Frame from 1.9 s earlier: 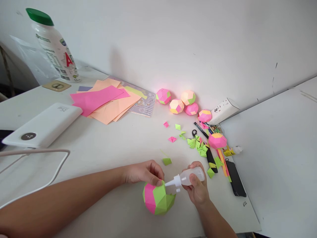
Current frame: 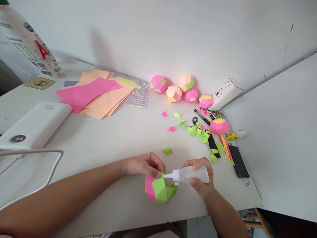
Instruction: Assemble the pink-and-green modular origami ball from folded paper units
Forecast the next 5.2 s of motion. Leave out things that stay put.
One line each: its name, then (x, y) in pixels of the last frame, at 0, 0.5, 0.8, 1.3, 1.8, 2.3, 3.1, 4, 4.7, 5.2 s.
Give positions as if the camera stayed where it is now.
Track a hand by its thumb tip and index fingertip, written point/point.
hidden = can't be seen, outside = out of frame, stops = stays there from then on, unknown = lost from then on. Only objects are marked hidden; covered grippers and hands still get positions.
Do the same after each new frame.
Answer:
unfinished pink-and-green origami ball: (160, 188) (160, 190) (159, 189) (159, 191) (159, 190) (159, 190) (164, 187) (167, 187) (169, 170) (169, 171)
small white glue bottle: (191, 175) (190, 177) (192, 179) (191, 174) (190, 175) (190, 176) (188, 149) (177, 150) (192, 149) (189, 149)
folded green paper unit: (167, 151) (167, 151) (167, 151) (167, 151) (167, 151) (167, 151) (167, 151) (167, 151) (174, 149) (173, 151)
left hand: (161, 178)/(160, 181) (161, 179)/(161, 182) (161, 179)/(161, 182) (161, 180)/(161, 182) (161, 180)/(160, 182) (161, 180)/(160, 182) (155, 184)/(160, 182) (162, 179)/(161, 179) (164, 160)/(163, 164) (164, 162)/(166, 164)
right hand: (190, 179)/(193, 170) (189, 184)/(192, 173) (191, 185)/(194, 174) (190, 180)/(193, 170) (189, 181)/(193, 170) (187, 181)/(193, 171) (192, 156)/(188, 151) (178, 152)/(172, 150) (193, 154)/(183, 147) (192, 154)/(179, 151)

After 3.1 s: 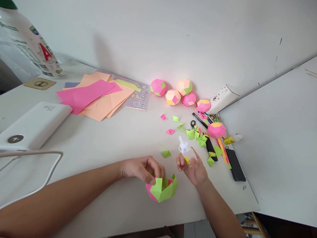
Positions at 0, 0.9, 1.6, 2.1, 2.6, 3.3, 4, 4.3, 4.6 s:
unfinished pink-and-green origami ball: (162, 189) (165, 189) (167, 172) (167, 174) (167, 172) (168, 170) (169, 173) stops
small white glue bottle: (186, 151) (175, 152) (190, 152) (187, 152) (186, 153) (187, 148) (189, 156) stops
folded green paper unit: (166, 154) (165, 154) (173, 151) (171, 153) (170, 153) (169, 150) (168, 152) stops
left hand: (153, 186)/(158, 184) (160, 181)/(159, 181) (162, 163)/(161, 166) (163, 164)/(164, 166) (163, 163)/(163, 165) (163, 162)/(163, 165) (162, 166)/(160, 169) stops
right hand: (190, 158)/(186, 153) (176, 155)/(170, 153) (191, 157)/(181, 150) (189, 156)/(177, 153) (188, 156)/(177, 154) (185, 153)/(185, 146) (187, 156)/(191, 152) stops

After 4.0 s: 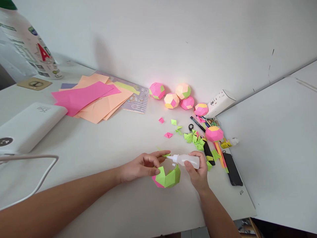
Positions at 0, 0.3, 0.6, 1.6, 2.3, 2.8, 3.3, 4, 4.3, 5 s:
right hand: (185, 160)/(189, 156) (186, 160)/(189, 157) (186, 160)/(190, 157) (187, 161)/(190, 157) (189, 159)/(191, 157) (187, 161)/(190, 158) (187, 161)/(190, 158) (189, 158)/(192, 156) (190, 156)/(191, 155) (192, 153)/(192, 153)

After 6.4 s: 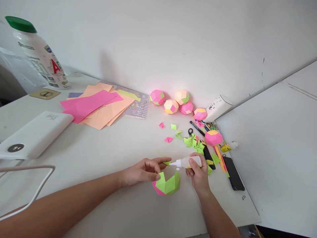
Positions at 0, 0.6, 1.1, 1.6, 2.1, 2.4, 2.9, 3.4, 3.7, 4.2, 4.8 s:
unfinished pink-and-green origami ball: (166, 184) (167, 184) (167, 185) (167, 185) (167, 184) (167, 184) (166, 184) (166, 189) (166, 189) (167, 192) (169, 190)
small white glue bottle: (189, 162) (187, 164) (187, 165) (187, 166) (188, 165) (190, 165) (196, 151) (188, 153) stops
folded green paper unit: (167, 163) (167, 163) (168, 163) (168, 163) (168, 163) (167, 163) (168, 165) (169, 170) (170, 172) (169, 177) (170, 173)
left hand: (160, 178)/(159, 179) (160, 178)/(159, 180) (161, 178)/(159, 180) (161, 178)/(159, 180) (161, 178)/(159, 180) (160, 177)/(159, 179) (160, 177)/(159, 179) (159, 181)/(160, 182) (157, 189)/(159, 185) (155, 198)/(161, 196) (159, 192)/(160, 192)
right hand: (190, 158)/(191, 158) (187, 161)/(189, 159) (186, 163)/(188, 160) (186, 163)/(188, 161) (187, 163)/(189, 161) (191, 162)/(192, 160) (192, 156)/(194, 148) (183, 159)/(188, 147) (198, 162)/(197, 157) (173, 168)/(172, 178) (173, 169)/(174, 173)

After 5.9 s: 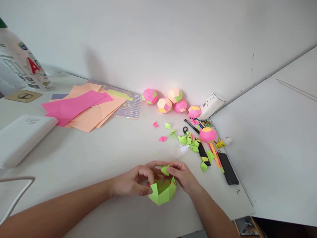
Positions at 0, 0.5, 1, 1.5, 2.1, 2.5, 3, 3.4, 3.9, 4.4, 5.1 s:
unfinished pink-and-green origami ball: (162, 190) (158, 186) (165, 161) (155, 169) (157, 173) (157, 175) (157, 174) (158, 175) stops
folded green paper unit: (165, 171) (174, 172) (180, 170) (170, 182) (167, 172) (166, 173) (165, 173) (165, 176) stops
left hand: (152, 193)/(151, 192) (151, 183)/(151, 184) (153, 158)/(162, 153) (153, 166)/(161, 154) (154, 175)/(162, 155) (153, 177)/(162, 156) (153, 176)/(161, 156) (153, 179)/(162, 157) stops
right hand: (169, 165)/(168, 168) (179, 169)/(175, 173) (184, 172)/(181, 173) (175, 179)/(173, 181) (170, 173)/(170, 174) (168, 175)/(170, 177) (167, 177)/(169, 178) (171, 170)/(173, 176) (168, 174)/(169, 172) (167, 176)/(171, 174) (167, 179)/(170, 177)

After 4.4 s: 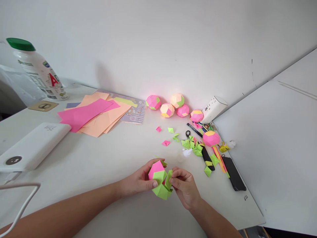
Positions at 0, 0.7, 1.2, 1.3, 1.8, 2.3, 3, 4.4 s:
unfinished pink-and-green origami ball: (160, 180) (160, 181) (160, 183) (160, 183) (158, 187) (158, 188) (158, 190) (157, 191)
folded green paper unit: (168, 180) (167, 180) (168, 182) (168, 182) (166, 184) (165, 186) (165, 189) (164, 189)
left hand: (156, 182)/(165, 160) (157, 182)/(164, 159) (159, 184)/(165, 161) (160, 185)/(165, 162) (164, 182)/(165, 172) (164, 184)/(165, 173) (165, 186)/(166, 175) (163, 180)/(165, 175)
right hand: (170, 180)/(174, 178) (170, 183)/(173, 181) (169, 183)/(173, 180) (169, 183)/(173, 181) (166, 186)/(171, 184) (166, 185)/(169, 183) (165, 185)/(168, 182) (165, 182)/(168, 179)

